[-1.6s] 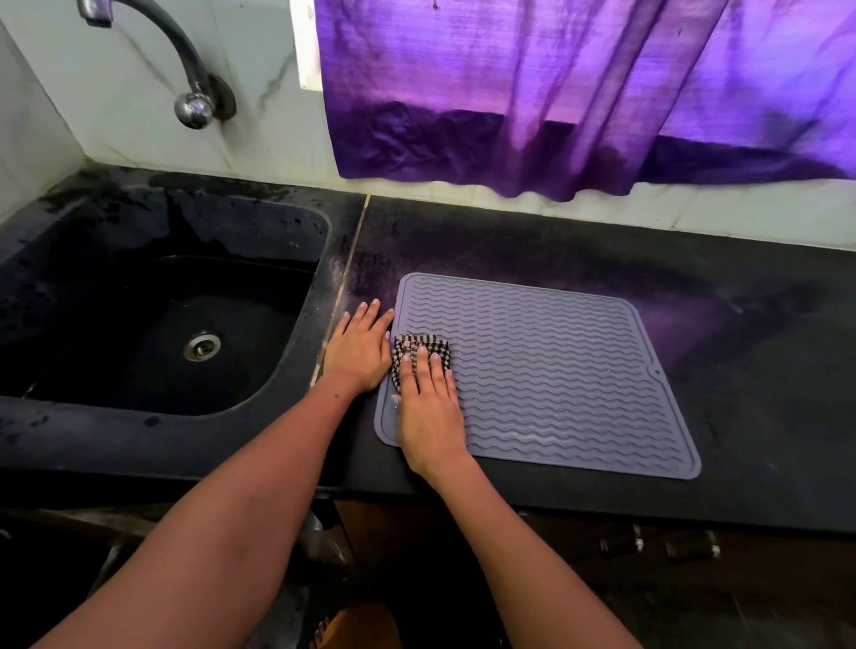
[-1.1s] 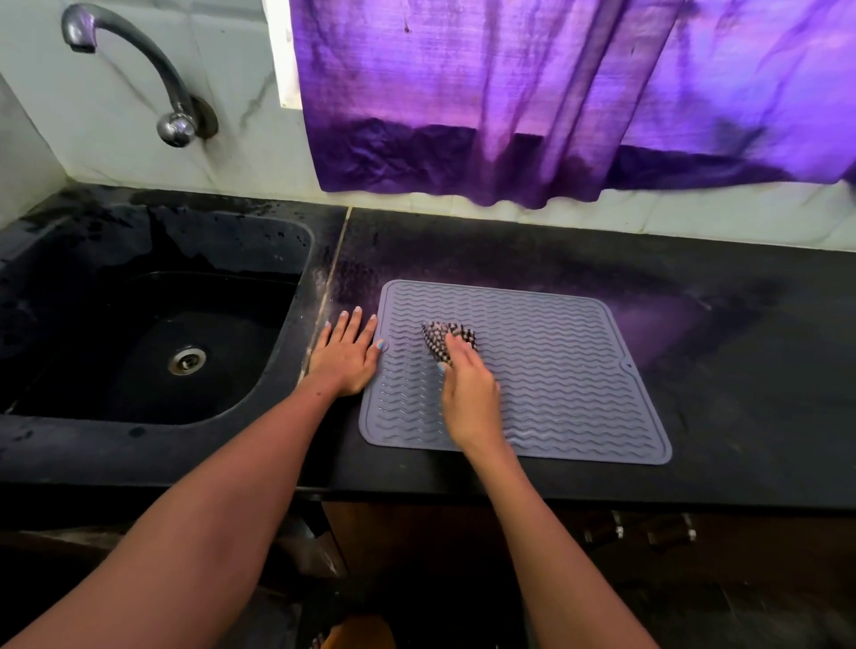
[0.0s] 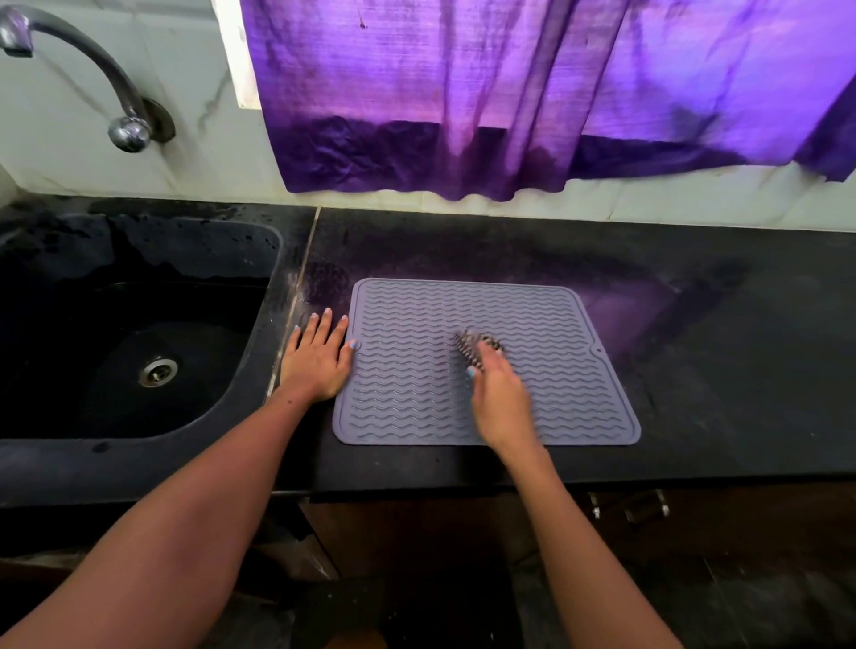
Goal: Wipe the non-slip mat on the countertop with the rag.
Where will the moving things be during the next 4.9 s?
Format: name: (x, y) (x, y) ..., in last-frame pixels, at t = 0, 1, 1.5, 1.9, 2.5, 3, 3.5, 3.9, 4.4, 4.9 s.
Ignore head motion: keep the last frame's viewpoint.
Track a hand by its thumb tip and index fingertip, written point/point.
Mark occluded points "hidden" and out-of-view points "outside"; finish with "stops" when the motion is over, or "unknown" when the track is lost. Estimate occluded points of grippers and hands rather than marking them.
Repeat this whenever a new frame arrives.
black and white checkered rag: (477, 349) (490, 358) (493, 358) (535, 359) (541, 357) (568, 362) (585, 353) (603, 369) (610, 366) (618, 384)
right hand: (476, 368)/(484, 335) (488, 377)/(499, 348) (498, 380)/(500, 357) (526, 380)/(543, 352) (543, 374)/(545, 354) (543, 383)/(569, 354) (590, 365)/(594, 351) (576, 389)/(602, 361) (615, 380)/(622, 361) (594, 406)/(619, 379)

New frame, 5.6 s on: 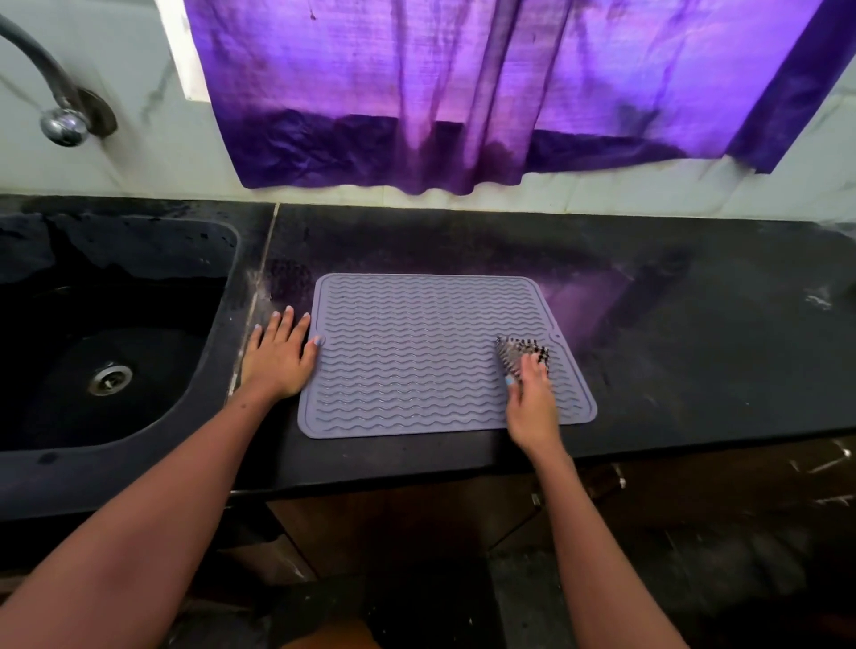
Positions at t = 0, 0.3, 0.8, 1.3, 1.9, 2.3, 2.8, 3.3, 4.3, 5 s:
black and white checkered rag: (522, 355) (519, 356) (507, 331) (442, 355) (399, 358) (398, 356) (358, 361) (367, 344) (314, 358) (364, 339)
right hand: (512, 376)/(531, 349) (502, 382)/(518, 350) (504, 352)/(519, 326) (431, 387)/(445, 352) (383, 389)/(405, 350) (391, 383)/(401, 349) (343, 398)/(356, 350) (370, 361)/(374, 334) (321, 377)/(327, 335) (364, 342)/(362, 325)

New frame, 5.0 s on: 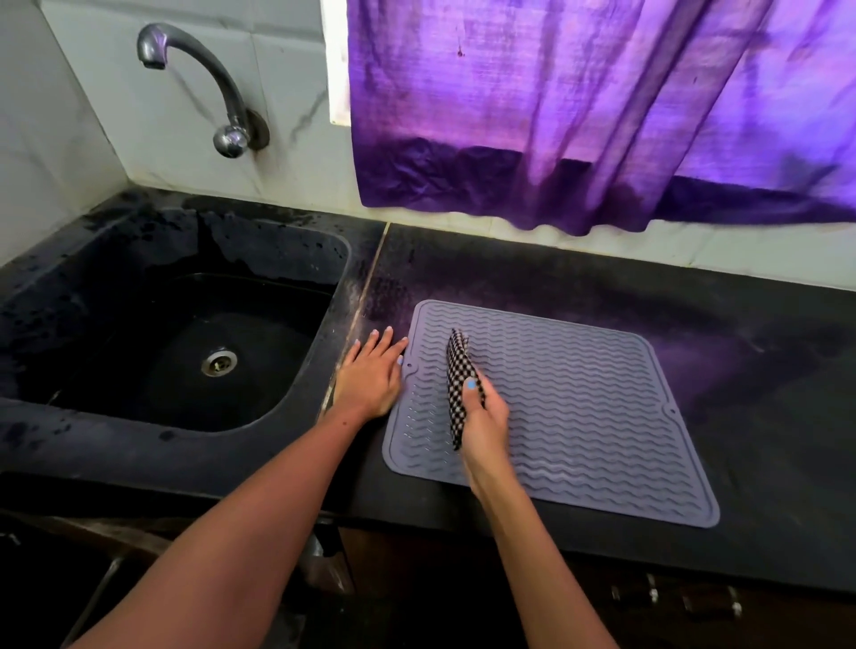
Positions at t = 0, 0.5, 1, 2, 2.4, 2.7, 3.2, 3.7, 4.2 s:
black and white checkered rag: (461, 379) (428, 368) (442, 329) (435, 325) (436, 324) (478, 289) (465, 320) (519, 321) (519, 323)
right hand: (462, 383)/(461, 363) (425, 407)/(431, 358) (442, 351)/(450, 317) (416, 351)/(433, 315) (430, 342)/(432, 317) (481, 305)/(486, 284) (456, 344)/(462, 313) (512, 340)/(523, 312) (517, 346)/(521, 315)

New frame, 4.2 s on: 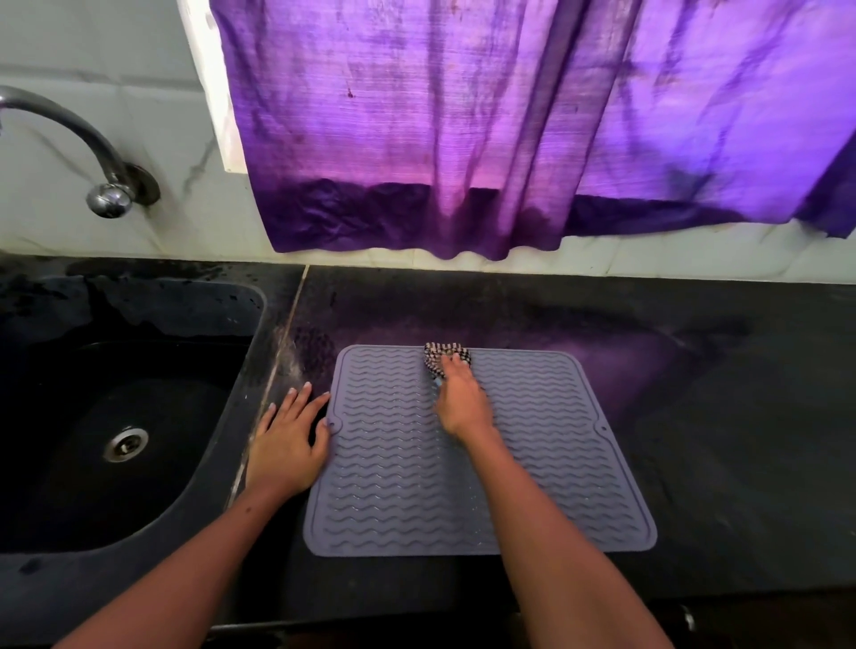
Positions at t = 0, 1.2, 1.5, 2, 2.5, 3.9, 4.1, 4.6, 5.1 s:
black and white checkered rag: (445, 359) (546, 368) (532, 398) (563, 388) (584, 404) (560, 362) (558, 361) (527, 352) (513, 356)
right hand: (446, 384)/(448, 350) (547, 390)/(554, 363) (519, 429)/(540, 390) (577, 408)/(583, 386) (570, 434)/(592, 398) (538, 376)/(558, 356) (538, 380)/(556, 353) (514, 371)/(532, 346) (497, 370)/(512, 348)

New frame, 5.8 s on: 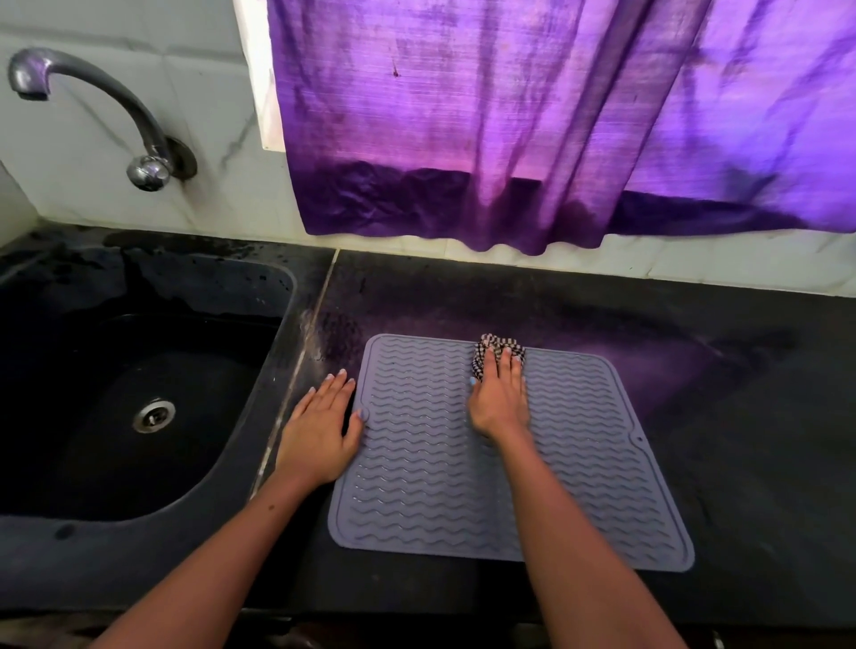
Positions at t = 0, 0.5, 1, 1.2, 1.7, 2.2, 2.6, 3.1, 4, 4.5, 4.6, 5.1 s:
black and white checkered rag: (498, 355) (453, 343) (445, 350) (434, 330) (406, 354) (373, 375) (375, 381) (394, 391) (458, 380) (455, 404) (456, 402) (504, 411)
left hand: (360, 410)/(349, 378) (354, 411)/(348, 374) (352, 416)/(349, 372) (351, 418)/(348, 374) (349, 421)/(348, 371) (342, 419)/(348, 373) (340, 421)/(347, 374) (345, 422)/(348, 377) (361, 416)/(348, 380) stops
right hand: (474, 379)/(497, 345) (452, 368)/(470, 331) (436, 369)/(452, 345) (431, 346)/(447, 328) (388, 380)/(400, 343) (368, 406)/(375, 361) (358, 415)/(372, 368) (396, 418)/(406, 376) (464, 403)/(467, 370) (447, 439)/(449, 395) (458, 432)/(454, 391) (497, 443)/(497, 400)

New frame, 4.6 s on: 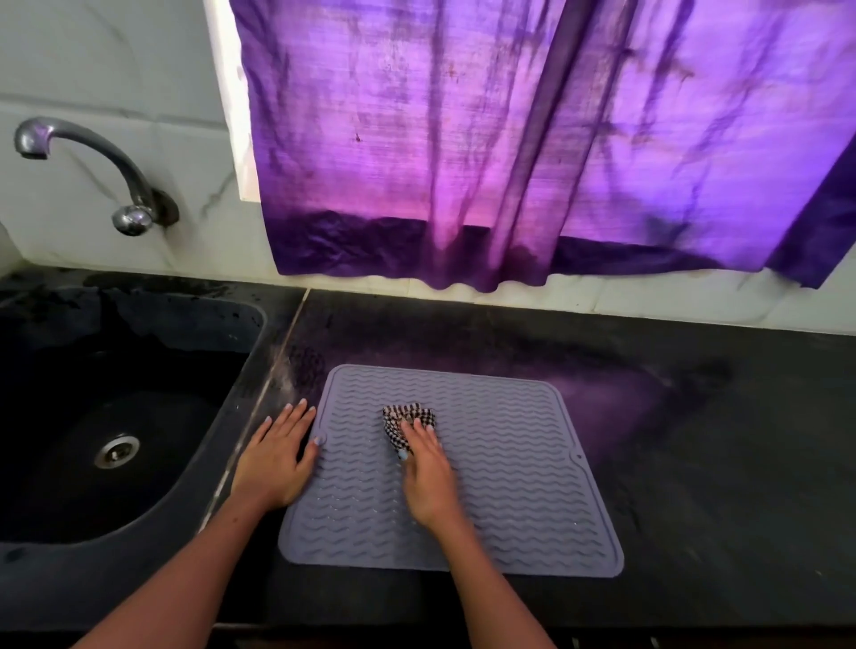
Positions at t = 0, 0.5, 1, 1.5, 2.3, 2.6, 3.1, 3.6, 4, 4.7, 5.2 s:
black and white checkered rag: (408, 424) (449, 430) (524, 408) (514, 434) (554, 445) (560, 441) (570, 470) (589, 458) (503, 469) (441, 466) (443, 442)
right hand: (408, 452)/(407, 414) (438, 456)/(447, 422) (520, 429)/(533, 402) (506, 462)/(513, 425) (548, 476)/(560, 437) (571, 459)/(575, 435) (557, 511)/(577, 463) (580, 478)/(600, 455) (477, 493)/(505, 460) (412, 491)/(445, 454) (451, 436)/(450, 429)

